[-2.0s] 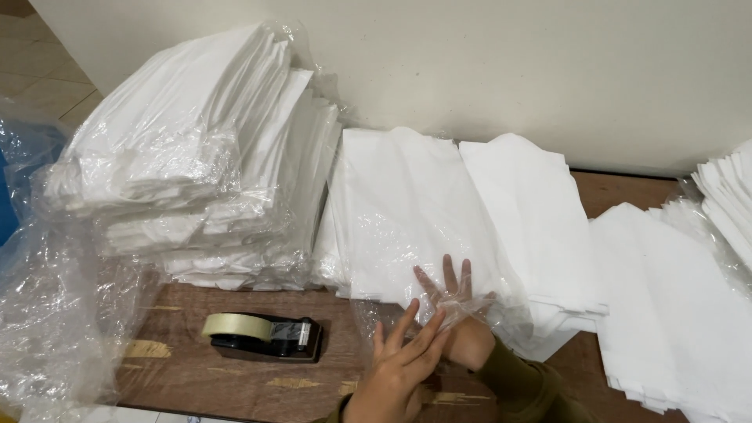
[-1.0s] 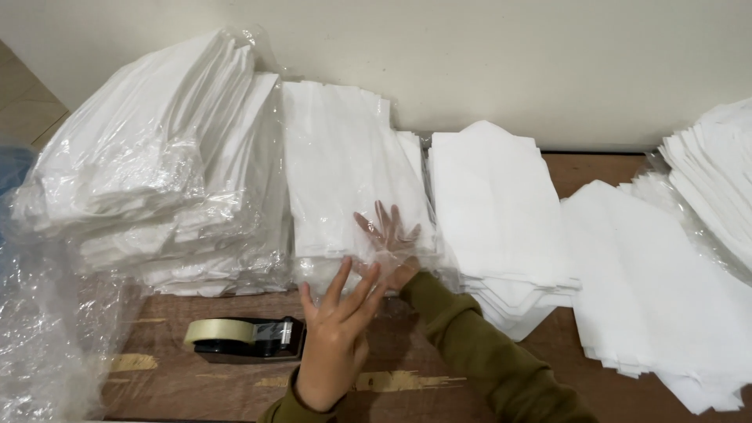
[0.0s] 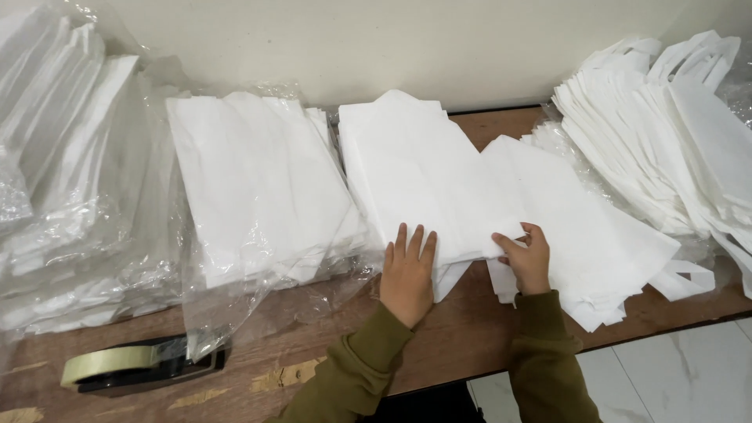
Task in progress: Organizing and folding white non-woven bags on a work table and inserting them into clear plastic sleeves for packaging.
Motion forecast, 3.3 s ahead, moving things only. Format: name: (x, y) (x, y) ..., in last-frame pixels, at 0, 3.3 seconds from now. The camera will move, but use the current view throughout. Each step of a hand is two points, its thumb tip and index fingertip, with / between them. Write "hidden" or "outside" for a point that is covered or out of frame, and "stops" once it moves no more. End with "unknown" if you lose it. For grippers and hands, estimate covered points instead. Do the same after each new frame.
bunch of folded white bags: (432, 183) (368, 316)
left hand: (419, 278)/(433, 239) (284, 310)/(336, 268)
right hand: (494, 234)/(518, 228) (413, 374)/(437, 346)

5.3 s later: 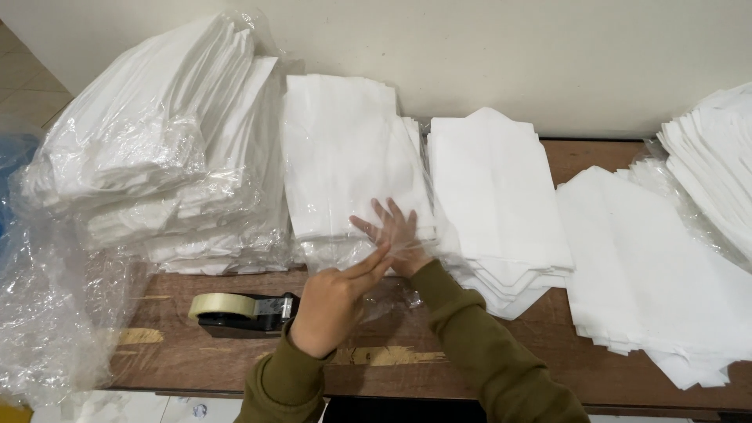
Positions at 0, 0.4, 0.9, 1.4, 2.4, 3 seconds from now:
bunch of folded white bags: (353, 160) (358, 164) (371, 173) stops
bunch of folded white bags: (497, 190) (497, 190) (497, 190) (515, 195) (540, 205) (550, 214)
clear plastic sleeve: (358, 194) (367, 195) (374, 202) stops
left hand: (366, 280)/(397, 265) (371, 274)/(394, 255) (470, 326)/(496, 301) (510, 276)/(505, 250) (518, 277)/(506, 253) (511, 280)/(488, 261)
right hand: (403, 219)/(371, 206) (367, 266)/(358, 226) (526, 252)/(531, 248) (562, 251)/(587, 255) (591, 251)/(616, 246) (580, 243)/(601, 245)

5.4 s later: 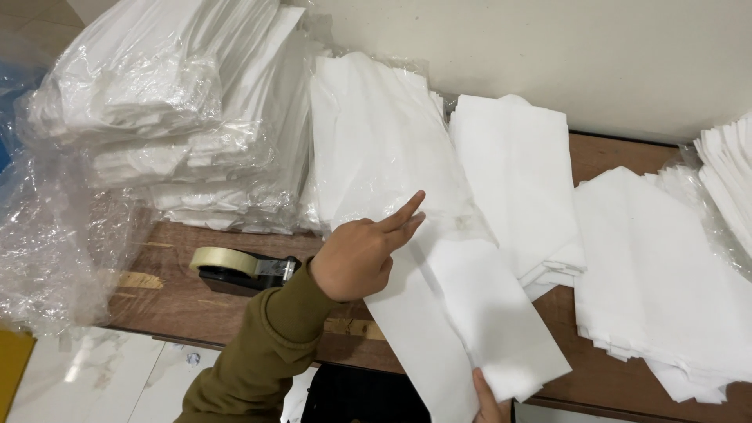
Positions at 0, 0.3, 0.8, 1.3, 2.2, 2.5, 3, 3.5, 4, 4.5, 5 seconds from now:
bunch of folded white bags: (449, 300) (416, 240) (394, 160) (389, 159) (393, 156) (391, 153) (376, 127) (382, 134) (382, 142) stops
bunch of folded white bags: (517, 188) (517, 188) (517, 188) (517, 188) (517, 188) (517, 188) (517, 188) (517, 188) (517, 188) (521, 180) (548, 237)
clear plastic sleeve: (388, 165) (393, 168) (390, 176) (391, 178) (393, 179) (394, 179) (377, 156) (384, 172) stops
left hand: (378, 253)/(421, 218) (376, 261)/(417, 224) (363, 273)/(402, 237) (371, 271)/(403, 237) (363, 273)/(404, 245) (357, 273)/(405, 257) (352, 252)/(378, 225) (341, 263)/(376, 227) (479, 284)/(501, 270) (515, 273)/(517, 255) (547, 335)/(557, 330)
right hand: (472, 367)/(494, 342) (444, 307)/(470, 278) (408, 233)/(411, 257) (363, 271)/(371, 254) (378, 243)/(381, 223) (382, 237)/(386, 212) (372, 218)/(368, 182) (376, 229)/(377, 196) (537, 223)/(541, 219) (561, 232)/(589, 234) (617, 240)/(616, 252)

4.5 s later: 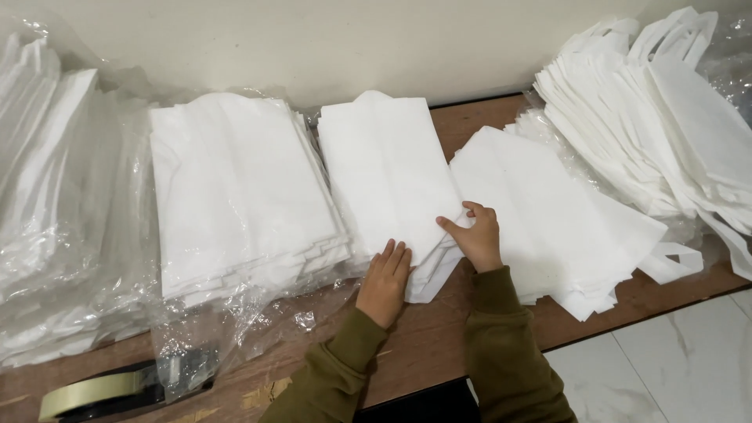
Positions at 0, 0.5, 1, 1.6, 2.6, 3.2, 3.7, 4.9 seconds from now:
bunch of folded white bags: (390, 179) (425, 229) (442, 241) (432, 397) (341, 412) (282, 397) (307, 364) (274, 309)
left hand: (414, 270)/(410, 253) (451, 326)/(456, 318) (430, 308)/(433, 300) (382, 351)/(383, 315) outside/(268, 416) outside/(198, 375) (237, 385)/(219, 353) (226, 375)/(221, 349)
right hand: (440, 216)/(468, 207) (485, 208)/(489, 219) (502, 252)/(506, 229) (542, 389)/(544, 397) (404, 415)/(400, 377) (330, 365)/(319, 343) (342, 326)/(336, 302) (333, 315)/(335, 288)

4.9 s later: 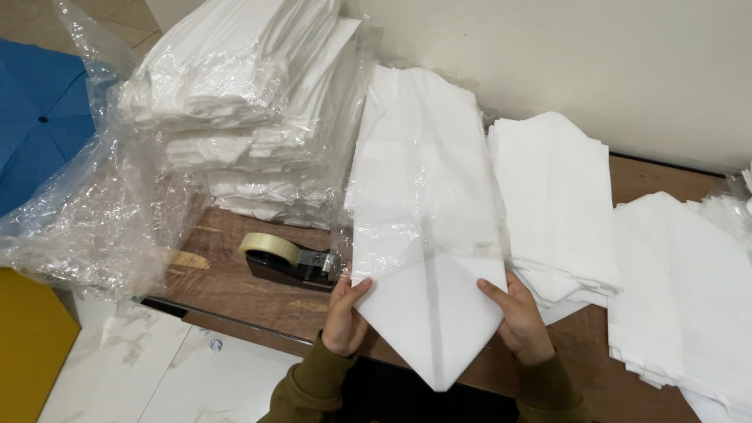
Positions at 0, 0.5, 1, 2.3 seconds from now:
bunch of folded white bags: (428, 253) (424, 193) (422, 164) (427, 147)
left hand: (374, 283)/(370, 263) (391, 240)/(376, 229) (363, 253)/(366, 224) (542, 286)/(556, 257)
right hand: (480, 280)/(481, 262) (460, 255)/(490, 246) (442, 237)/(454, 232) (602, 264)/(624, 275)

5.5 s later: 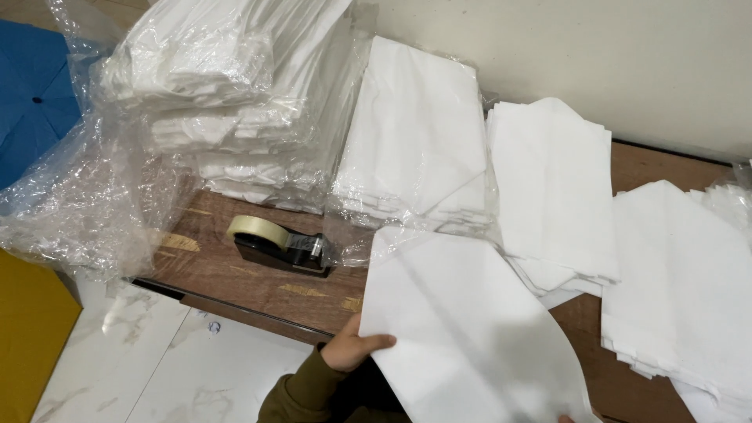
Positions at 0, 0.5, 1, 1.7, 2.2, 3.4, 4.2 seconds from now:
bunch of folded white bags: (470, 347) (447, 317) (409, 290) (431, 244) (418, 199) (415, 180) (416, 178)
left hand: (394, 339)/(401, 314) (369, 287)/(371, 255) (347, 270)/(346, 242) (368, 277)/(370, 251) (376, 272)/(369, 245) (370, 253)/(354, 230) (369, 230)/(384, 206)

